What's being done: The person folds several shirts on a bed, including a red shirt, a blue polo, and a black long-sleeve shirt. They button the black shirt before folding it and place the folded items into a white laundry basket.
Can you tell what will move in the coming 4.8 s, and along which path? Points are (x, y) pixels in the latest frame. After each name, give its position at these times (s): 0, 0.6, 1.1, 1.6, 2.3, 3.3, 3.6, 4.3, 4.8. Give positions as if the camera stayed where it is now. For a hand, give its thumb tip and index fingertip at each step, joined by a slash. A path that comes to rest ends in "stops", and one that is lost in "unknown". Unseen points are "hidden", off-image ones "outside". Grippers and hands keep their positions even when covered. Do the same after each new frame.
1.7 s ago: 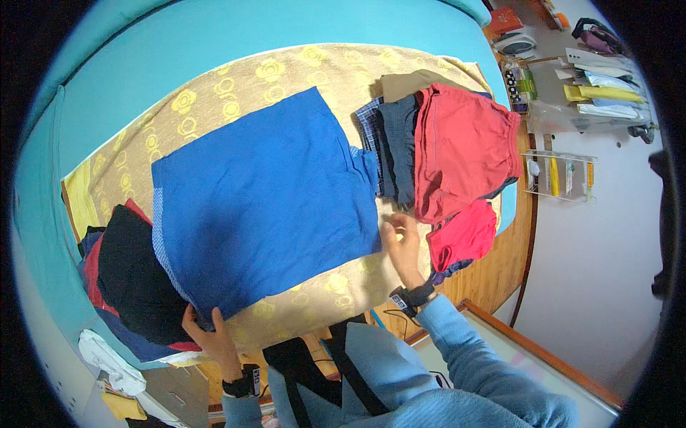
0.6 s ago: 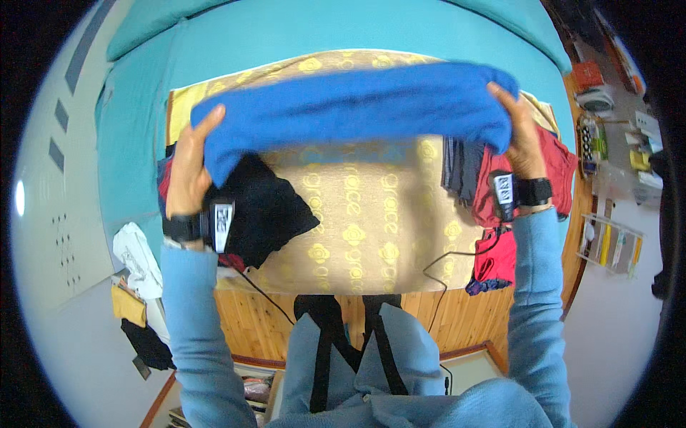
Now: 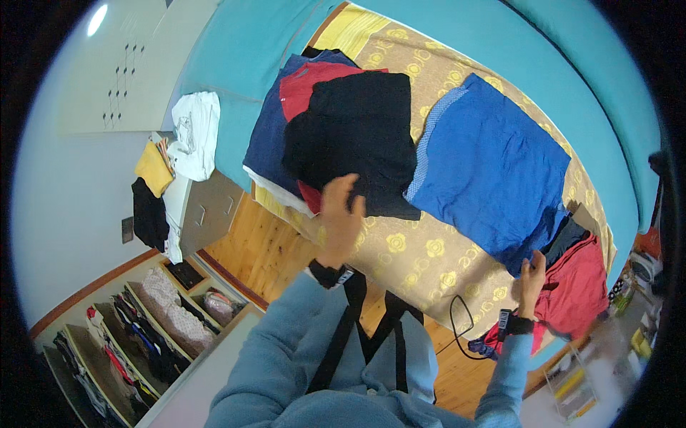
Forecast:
black long-sleeve polo shirt: (356, 139) (359, 133) (363, 145) (387, 262) (336, 342) (248, 385) (187, 422) outside outside
left hand: (361, 199)/(356, 175) (365, 157)/(366, 155) (316, 172)/(298, 149) (332, 349)/(343, 289) (136, 350)/(58, 366) unknown
right hand: (526, 259)/(532, 250) (370, 129)/(397, 108) (386, 147)/(386, 123) (400, 308)/(399, 277) unknown

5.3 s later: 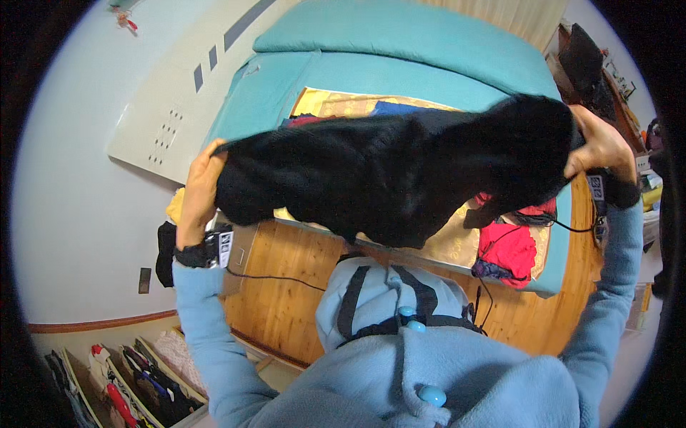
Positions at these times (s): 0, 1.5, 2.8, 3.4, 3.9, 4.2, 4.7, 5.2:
black long-sleeve polo shirt: (386, 171) (358, 166) (376, 175) (373, 171) (368, 169) (368, 173) (370, 175) (360, 176)
left hand: (221, 148)/(236, 144) (350, 129)/(352, 129) (387, 138)/(383, 143) (389, 143)/(383, 137) (380, 154)/(381, 144) (373, 152)/(373, 150) (380, 153)/(378, 152) (336, 142)/(338, 143)
right hand: (560, 172)/(543, 112) (382, 127)/(377, 125) (387, 141)/(389, 144) (387, 135)/(392, 140) (388, 135)/(391, 138) stops

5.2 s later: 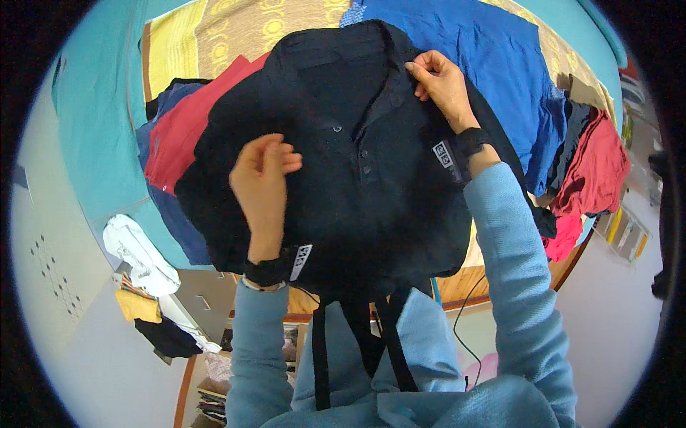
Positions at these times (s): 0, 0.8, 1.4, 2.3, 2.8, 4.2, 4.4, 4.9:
left hand: (275, 141)/(281, 136) (312, 109)/(314, 101) (338, 123)/(334, 117) (340, 122)/(335, 120) (349, 115)/(342, 117) stops
right hand: (406, 64)/(413, 69) (396, 81)/(384, 83) (351, 124)/(364, 120) (370, 121)/(375, 125) (358, 124)/(361, 126) (361, 121)/(358, 124) (359, 124)/(358, 126) (356, 125)/(356, 126)

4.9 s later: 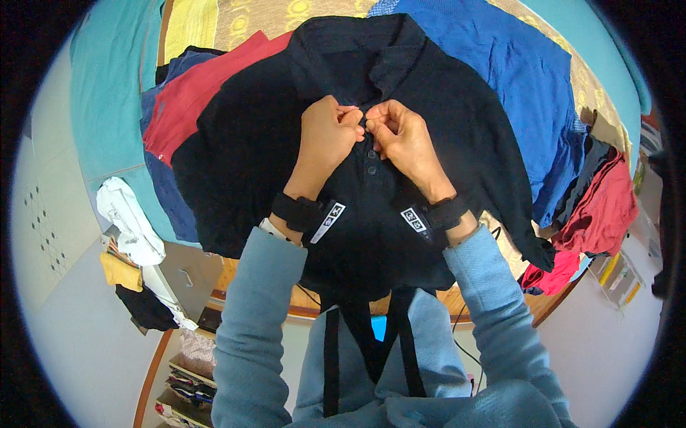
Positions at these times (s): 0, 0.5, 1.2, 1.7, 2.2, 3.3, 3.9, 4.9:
left hand: (361, 110)/(353, 116) (354, 114)/(351, 118) (359, 114)/(349, 117) (356, 113)/(353, 116) (363, 122)/(355, 132) (355, 122)/(348, 135) (356, 121)/(352, 135) (364, 124)/(349, 131)

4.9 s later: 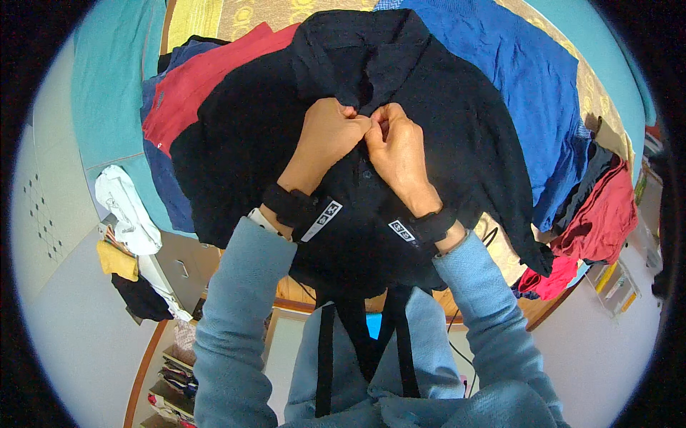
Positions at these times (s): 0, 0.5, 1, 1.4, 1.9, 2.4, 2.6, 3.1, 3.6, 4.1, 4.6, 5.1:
black long-sleeve polo shirt: (362, 184) (365, 184) (365, 180) (367, 173) (367, 169) (363, 168) (365, 166) (372, 164) (378, 161) (367, 166) stops
left hand: (364, 119)/(349, 126) (361, 124)/(356, 116) (349, 96)/(347, 96) (342, 63)/(350, 51) (330, 47)/(330, 46) (299, 48)/(299, 29) (291, 41)/(293, 25) (426, 94)/(418, 91) (410, 57)/(408, 46) (337, 97)/(352, 78) (354, 78)/(358, 69) (359, 69)/(357, 63)
right hand: (372, 119)/(376, 124) (374, 116)/(377, 120) (391, 87)/(400, 96) (401, 67)/(398, 77) (424, 47)/(413, 62) (407, 34)/(424, 35) (423, 34)/(418, 38) (439, 33)/(432, 28) (436, 54)/(430, 54) (379, 103)/(397, 96) (396, 73)/(392, 79) (395, 82)/(391, 83)

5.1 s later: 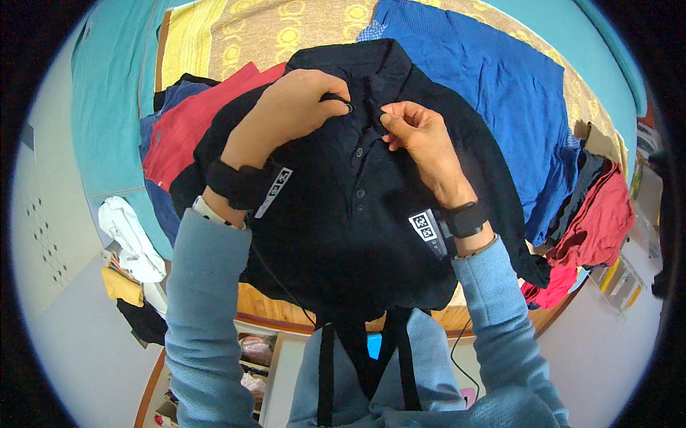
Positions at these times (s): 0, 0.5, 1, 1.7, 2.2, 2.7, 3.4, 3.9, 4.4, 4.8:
left hand: (345, 106)/(344, 99) (350, 104)/(342, 100) (352, 104)/(343, 104) (351, 110)/(345, 113) stops
right hand: (381, 115)/(378, 116) (378, 102)/(374, 111) (363, 114)/(364, 119) (361, 114)/(360, 113) (375, 249)/(412, 263) (404, 420)/(424, 392) (386, 122)/(387, 126) (366, 113)/(369, 124) (367, 119)/(372, 126) (355, 122)/(362, 128)

